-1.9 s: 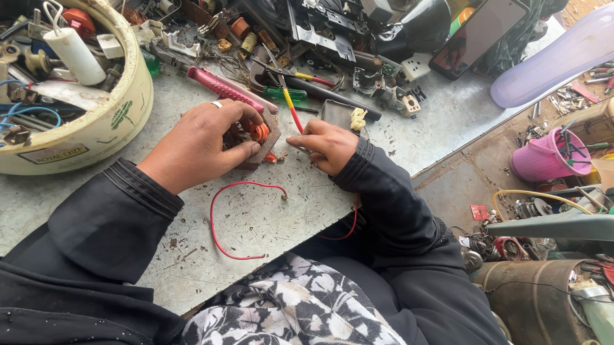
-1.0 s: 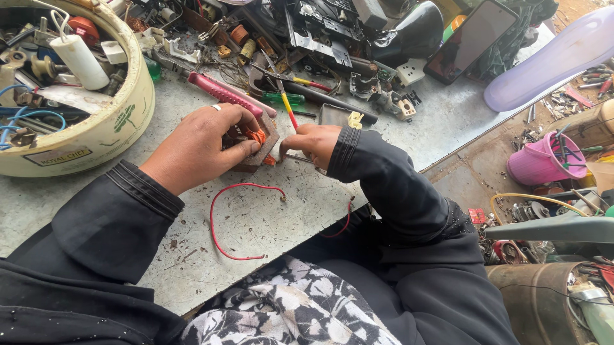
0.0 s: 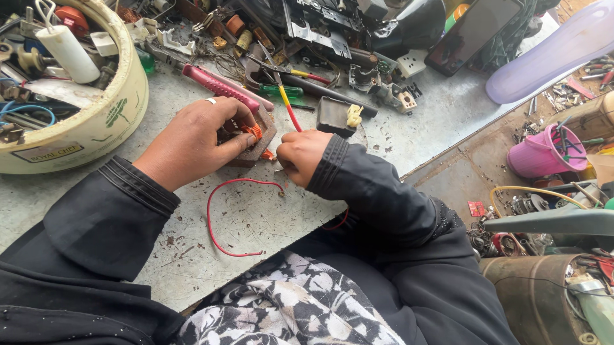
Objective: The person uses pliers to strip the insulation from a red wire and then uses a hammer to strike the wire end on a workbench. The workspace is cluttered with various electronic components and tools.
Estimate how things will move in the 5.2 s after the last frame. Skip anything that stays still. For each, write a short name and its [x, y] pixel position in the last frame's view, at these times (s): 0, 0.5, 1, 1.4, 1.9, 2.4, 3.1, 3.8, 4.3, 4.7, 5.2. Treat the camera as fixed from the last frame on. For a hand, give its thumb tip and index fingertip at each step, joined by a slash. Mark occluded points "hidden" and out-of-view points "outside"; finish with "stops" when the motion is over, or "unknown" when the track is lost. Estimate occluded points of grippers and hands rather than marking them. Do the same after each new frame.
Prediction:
short red wire: [342, 221] [342, 221] [342, 221] hidden hidden hidden [317, 256] [335, 101] [241, 36] [255, 41] [251, 47]
thin metal blade: [280, 171] [294, 166] [299, 169] [303, 171] [317, 200] hidden hidden hidden [288, 18] [287, 25] hidden
small orange plastic part: [253, 132] [254, 132] [252, 134] [253, 133] [251, 132] [253, 131] [252, 133] [252, 133] [254, 136] [240, 134] [240, 134]
left hand: [249, 140]/[248, 123] [251, 139]/[250, 122] [249, 141]/[246, 126] [249, 141]/[247, 124] [245, 138]/[245, 118] [249, 132]/[243, 118] [240, 139]/[237, 122] [243, 141]/[239, 125] [251, 151]/[250, 134] [230, 124]/[220, 103] [203, 120]/[204, 106]
right hand: [287, 168]/[289, 163] [301, 179]/[287, 160] [306, 183]/[289, 162] [317, 233]/[303, 175] [325, 224]/[311, 201] [362, 238]/[341, 234] [348, 245]/[340, 239] [351, 106]/[352, 98] [290, 45]/[292, 41] [292, 61]/[292, 58] [250, 93]/[246, 61]

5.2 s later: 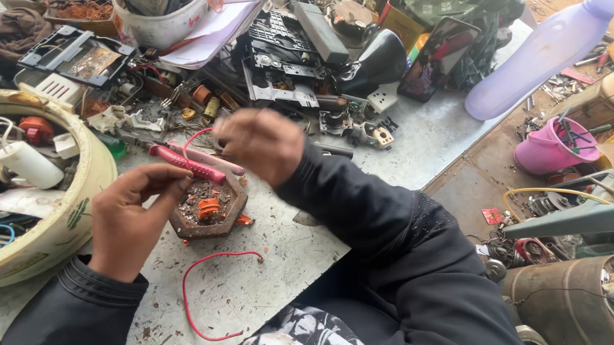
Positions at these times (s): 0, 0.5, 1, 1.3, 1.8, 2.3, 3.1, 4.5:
short red wire: [197, 135] hidden hidden hidden [286, 233] [284, 235] [280, 235] [264, 251]
thin metal blade: hidden hidden hidden hidden [251, 183] [245, 191] hidden [243, 193]
left hand: [183, 185]/[183, 173] [197, 195]/[196, 182] [195, 193]/[192, 182] [195, 194]/[193, 187] [201, 186]/[200, 180] [200, 193]/[200, 184] [201, 191]/[196, 178] [198, 180]/[199, 174]
right hand: [226, 154]/[215, 128] [215, 185]/[198, 172] [219, 185]/[204, 175] [227, 187]/[204, 182] [225, 181]/[213, 167] [218, 193]/[210, 177] [214, 188]/[207, 172] [227, 191]/[219, 182]

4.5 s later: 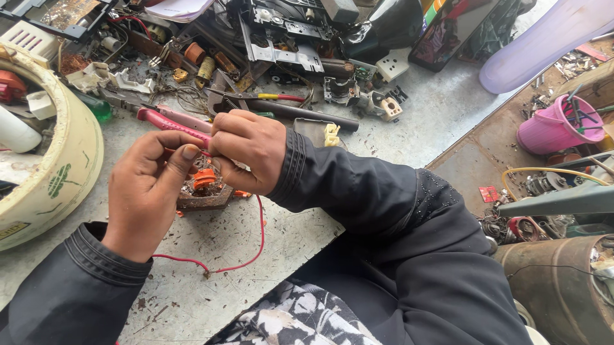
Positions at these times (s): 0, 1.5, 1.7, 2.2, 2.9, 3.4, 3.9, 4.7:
short red wire: [262, 225] [211, 94] [212, 96] [207, 111] [225, 98] [201, 91] [198, 95] [189, 99]
thin metal blade: [240, 165] [248, 44] [247, 41] hidden hidden hidden hidden hidden
left hand: [193, 150]/[193, 143] [168, 147]/[159, 133] [170, 147]/[162, 132] [184, 155]/[180, 142] [197, 164]/[195, 152] [197, 164]/[191, 159] [187, 157]/[181, 151] [177, 151]/[175, 137]
right hand: [224, 162]/[215, 152] [244, 81]/[246, 71] [246, 80]/[247, 69] [220, 129]/[211, 101] [217, 163]/[205, 149] [211, 157]/[203, 142] [214, 143]/[202, 126] [226, 135]/[196, 121]

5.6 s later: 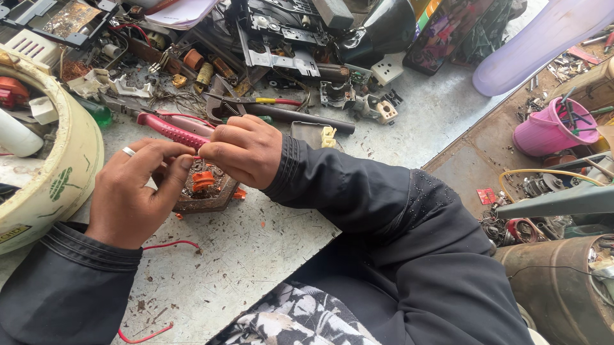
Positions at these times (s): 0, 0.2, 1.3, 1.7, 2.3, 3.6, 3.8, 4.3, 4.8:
short red wire: [197, 119] [196, 119] [195, 118] [195, 119] [196, 116] [176, 96] [174, 102] [171, 121] [188, 88]
left hand: [188, 160]/[186, 153] [188, 165]/[190, 151] [188, 166]/[194, 151] [199, 169]/[199, 148] [193, 161]/[186, 151] [179, 174]/[186, 164] [181, 174]/[184, 167] [193, 178]/[192, 174] [206, 175]/[209, 151]
right hand: [214, 165]/[199, 153] [210, 170]/[200, 156] [220, 170]/[204, 160] [217, 167]/[208, 158] [225, 158]/[211, 150] [208, 170]/[199, 159] [204, 176]/[195, 159] [216, 179]/[197, 172] [256, 104]/[237, 91]

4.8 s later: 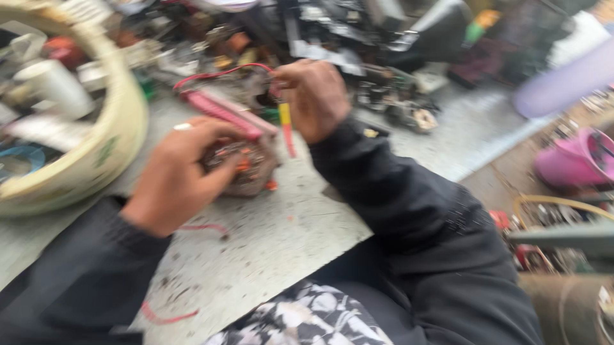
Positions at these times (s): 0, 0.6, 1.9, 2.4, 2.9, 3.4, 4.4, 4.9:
small orange plastic part: [242, 165] [246, 156] [251, 155] [246, 158] [237, 162] [238, 161] [241, 164] [249, 161]
left hand: [235, 161]/[241, 137] [246, 156]/[248, 141] [248, 154]/[248, 147] [247, 152]/[234, 150] [221, 165]/[225, 153] [220, 177]/[214, 161] [223, 177]/[234, 158] [236, 176]/[241, 151]
right hand: [292, 96]/[277, 81] [291, 107]/[280, 95] [286, 136]/[283, 124] [282, 149]/[277, 139] [254, 162]/[249, 151] [247, 160]/[245, 148] [246, 160]/[243, 144] [263, 155]/[255, 139]

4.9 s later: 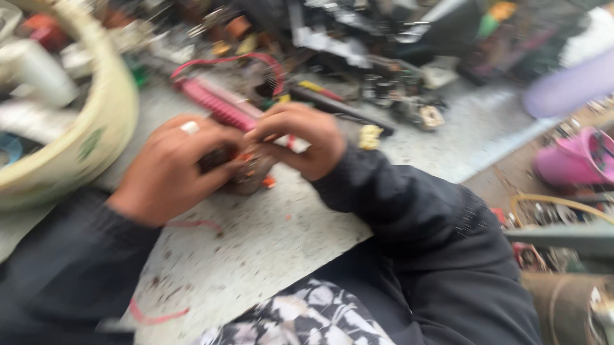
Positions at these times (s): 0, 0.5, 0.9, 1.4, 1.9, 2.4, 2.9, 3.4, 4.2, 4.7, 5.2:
small orange plastic part: [247, 156] [253, 153] [250, 154] [242, 157] [235, 150] [233, 153] hidden hidden hidden hidden hidden
left hand: [233, 170]/[239, 144] [250, 166]/[253, 141] [249, 167]/[253, 142] [243, 171]/[242, 149] [240, 160]/[243, 132] [243, 159]/[244, 133] [240, 155]/[242, 127] [249, 149]/[252, 135] [244, 150]/[247, 135] [244, 149]/[249, 134] [250, 145]/[255, 132]
right hand: [261, 149]/[253, 133] [273, 142]/[271, 130] [269, 148]/[267, 134] [257, 155]/[255, 142] [255, 156]/[251, 145] [252, 158]/[253, 145] [251, 149]/[251, 134] [314, 68]/[316, 61] [285, 108]/[282, 88] [323, 85]/[316, 81] [305, 97]/[301, 77]

